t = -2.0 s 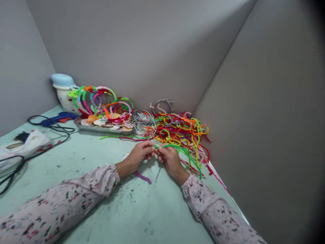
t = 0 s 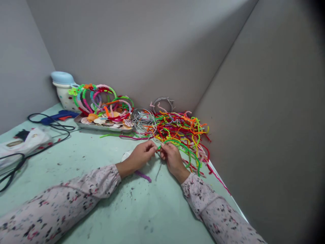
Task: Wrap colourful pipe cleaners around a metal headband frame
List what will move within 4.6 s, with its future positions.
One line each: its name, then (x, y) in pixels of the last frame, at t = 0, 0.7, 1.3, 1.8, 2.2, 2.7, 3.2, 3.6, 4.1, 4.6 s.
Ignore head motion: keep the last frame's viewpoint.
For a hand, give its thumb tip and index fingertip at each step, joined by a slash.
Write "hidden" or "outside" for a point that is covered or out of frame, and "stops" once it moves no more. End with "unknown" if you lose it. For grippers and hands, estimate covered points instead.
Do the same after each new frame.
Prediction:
long green pipe cleaner: (182, 144) (182, 147) (182, 149) (182, 145) (182, 145) (183, 148) (182, 146) (182, 145) (183, 148) (184, 134)
right hand: (162, 143)/(163, 149) (161, 145)/(162, 152) (163, 144)/(162, 151) (165, 144)/(164, 148) (164, 144)/(164, 150) (164, 145)/(163, 151) (164, 143)/(164, 148) (162, 144)/(163, 152) (170, 142)/(168, 138) (188, 130)/(183, 133)

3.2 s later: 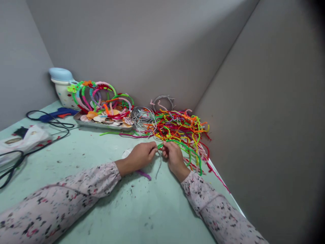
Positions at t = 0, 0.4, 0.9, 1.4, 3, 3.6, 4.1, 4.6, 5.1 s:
long green pipe cleaner: (183, 144) (183, 144) (183, 146) (184, 133) (196, 129) (193, 128) (203, 129) (198, 129) (190, 126)
left hand: (157, 149)/(157, 154) (158, 148)/(158, 151) (157, 149)/(158, 153) (155, 145)/(156, 150) (163, 151)/(166, 154) (159, 150)/(162, 155) (160, 152)/(164, 148) (160, 152)/(165, 149) (158, 145)/(160, 153)
right hand: (164, 142)/(164, 147) (163, 142)/(163, 150) (170, 140)/(168, 137) (188, 128)/(183, 131) (203, 120)/(204, 127) (199, 120)/(200, 123) (221, 114)/(216, 125) (215, 114)/(215, 123) (227, 113)/(224, 115)

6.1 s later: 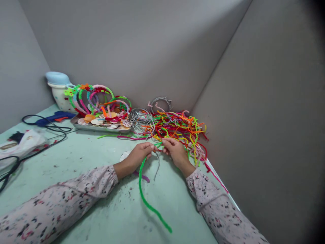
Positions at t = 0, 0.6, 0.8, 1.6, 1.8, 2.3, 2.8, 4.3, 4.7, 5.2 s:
long green pipe cleaner: (140, 183) (141, 185) (142, 183) (136, 177) (135, 176) (134, 176) (134, 176) (138, 178) (144, 166) (154, 156)
left hand: (156, 146)/(157, 151) (159, 150)/(160, 155) (160, 151)/(161, 156) (156, 146)/(158, 151) (155, 145)/(157, 150) (155, 146)/(158, 151) (156, 147)/(158, 152) (159, 149)/(159, 156) (160, 152)/(162, 156) (160, 152)/(164, 157)
right hand: (163, 140)/(161, 140) (169, 136)/(170, 141) (170, 136)/(171, 140) (168, 142)/(166, 138) (168, 142)/(166, 138) (168, 141)/(168, 139) (168, 141)/(168, 139) (163, 141)/(158, 142) (173, 135)/(167, 139) (177, 134)/(171, 138)

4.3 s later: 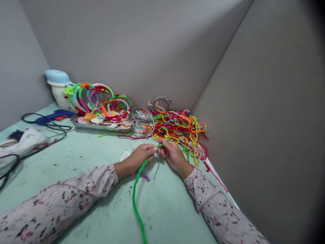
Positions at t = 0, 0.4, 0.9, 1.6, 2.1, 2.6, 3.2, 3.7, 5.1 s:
long green pipe cleaner: (138, 177) (144, 165) (154, 155) (159, 147) (161, 147) (166, 144) (171, 142) (174, 142) (173, 137)
left hand: (159, 148)/(160, 155) (160, 152)/(162, 156) (160, 152)/(164, 157) (158, 148)/(161, 153) (158, 150)/(160, 155) (159, 151)/(163, 156) (161, 154)/(164, 160) (163, 157)/(164, 165) (160, 150)/(163, 155)
right hand: (163, 140)/(158, 141) (173, 135)/(167, 138) (177, 133)/(172, 137) (176, 134)/(170, 136) (167, 138)/(162, 141) (174, 135)/(169, 138) (177, 134)/(174, 136) (179, 133)/(177, 136) (167, 139)/(163, 139)

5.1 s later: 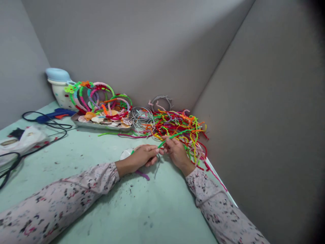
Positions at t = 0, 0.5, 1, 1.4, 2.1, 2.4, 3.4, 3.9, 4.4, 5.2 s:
left hand: (160, 149)/(163, 155) (163, 155)/(164, 159) (163, 156)/(164, 160) (163, 155)/(164, 160) (161, 153)/(161, 158) (160, 154)/(160, 160) (159, 154)/(160, 160) (160, 151)/(161, 154) (150, 147)/(156, 144) (157, 152)/(158, 150)
right hand: (168, 139)/(164, 138) (170, 137)/(166, 140) (171, 136)/(168, 140) (173, 135)/(170, 139) (162, 144)/(161, 150) (161, 144)/(163, 153) (162, 145)/(164, 153) (167, 140)/(167, 149) (166, 139)/(165, 146) (167, 139)/(165, 145)

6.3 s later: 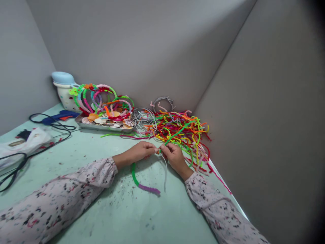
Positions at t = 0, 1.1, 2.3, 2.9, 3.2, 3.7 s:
left hand: (159, 150)/(156, 155) (157, 152)/(148, 155) (157, 152)/(152, 157) stops
right hand: (162, 146)/(165, 154) (160, 146)/(163, 153) (160, 147)/(161, 153) (159, 147)/(158, 150) (160, 147)/(158, 148) (160, 147)/(162, 154)

